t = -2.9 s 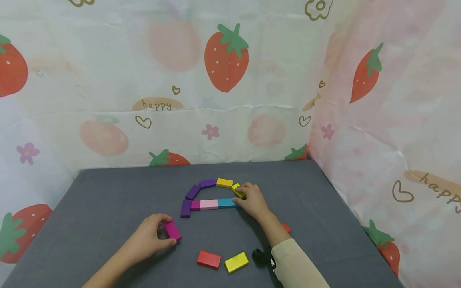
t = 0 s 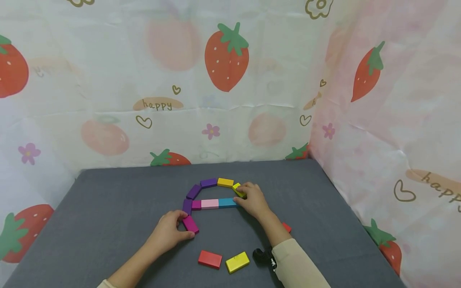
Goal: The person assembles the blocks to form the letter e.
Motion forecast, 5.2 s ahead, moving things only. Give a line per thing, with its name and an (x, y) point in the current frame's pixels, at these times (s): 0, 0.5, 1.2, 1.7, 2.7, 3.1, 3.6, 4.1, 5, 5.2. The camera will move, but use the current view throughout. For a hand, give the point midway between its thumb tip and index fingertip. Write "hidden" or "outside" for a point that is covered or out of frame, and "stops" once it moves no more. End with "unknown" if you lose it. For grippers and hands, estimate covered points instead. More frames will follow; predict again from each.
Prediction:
right hand: (231, 190) (231, 190) (230, 190) (231, 190) (226, 196) (215, 211) (208, 225) (201, 241) (201, 252) (201, 252)

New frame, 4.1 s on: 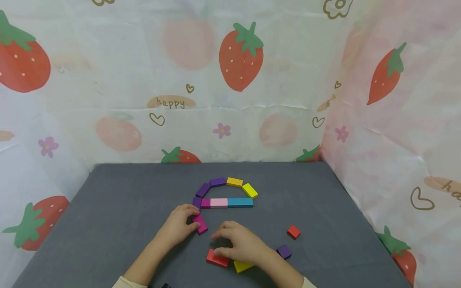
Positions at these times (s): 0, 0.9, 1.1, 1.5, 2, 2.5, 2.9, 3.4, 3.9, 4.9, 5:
long red block: (218, 258) (217, 256) (217, 256) (216, 243) (215, 237) stops
right hand: (210, 239) (210, 250) (210, 250) (210, 238) (210, 231) stops

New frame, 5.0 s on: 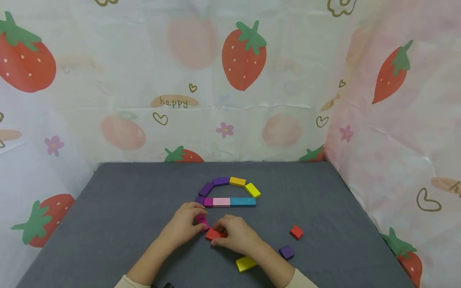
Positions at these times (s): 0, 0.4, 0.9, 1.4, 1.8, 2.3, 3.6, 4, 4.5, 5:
long yellow block: (246, 263) (246, 263) (246, 263) (246, 263) (246, 263) (247, 262) (247, 261) (246, 257) (243, 245) (238, 240)
left hand: (205, 215) (208, 220) (213, 228) (218, 232) stops
right hand: (210, 231) (214, 225) (224, 222) (232, 231) (235, 240) (239, 251) (238, 256) (237, 252) (234, 241) (229, 237)

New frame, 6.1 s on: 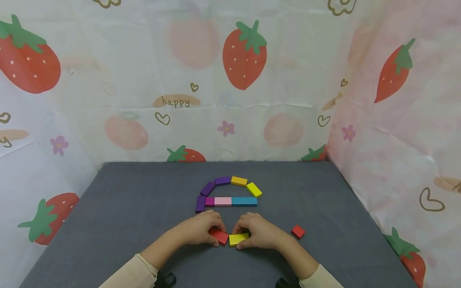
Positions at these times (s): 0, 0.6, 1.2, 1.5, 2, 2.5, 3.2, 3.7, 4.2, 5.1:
small purple block: hidden hidden (287, 252) (287, 252) (287, 252) (287, 252) (288, 253) (287, 252) (286, 250) (265, 233)
left hand: (219, 233) (220, 233) (225, 232) (230, 231) (235, 233) stops
right hand: (230, 235) (231, 235) (240, 228) (248, 224) (265, 221) (274, 230) (277, 242) (279, 245) (278, 243) (258, 229)

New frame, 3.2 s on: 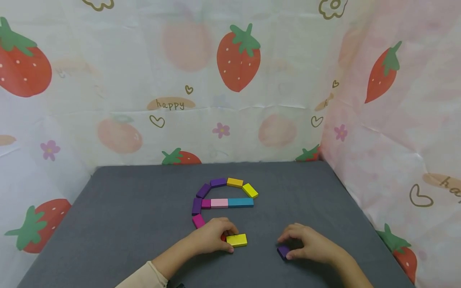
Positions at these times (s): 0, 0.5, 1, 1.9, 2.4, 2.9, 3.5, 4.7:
small purple block: (285, 252) (284, 252) (283, 250) (262, 233) (252, 236) stops
left hand: (233, 236) (233, 236) (233, 236) (233, 236) (233, 236) (233, 236) (233, 236) (242, 231)
right hand: (274, 242) (276, 245) (275, 243) (255, 229) (246, 231) (244, 232) (244, 232) (261, 221)

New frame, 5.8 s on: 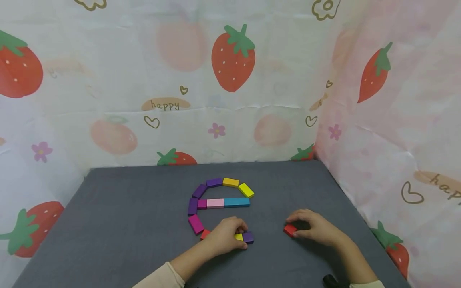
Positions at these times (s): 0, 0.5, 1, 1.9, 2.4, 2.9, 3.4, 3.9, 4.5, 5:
small red block: (290, 230) (290, 230) (290, 230) (281, 229) (270, 228) (261, 231) (257, 234) stops
right hand: (281, 222) (282, 223) (281, 224) (273, 223) (263, 222) (255, 226) (252, 229) stops

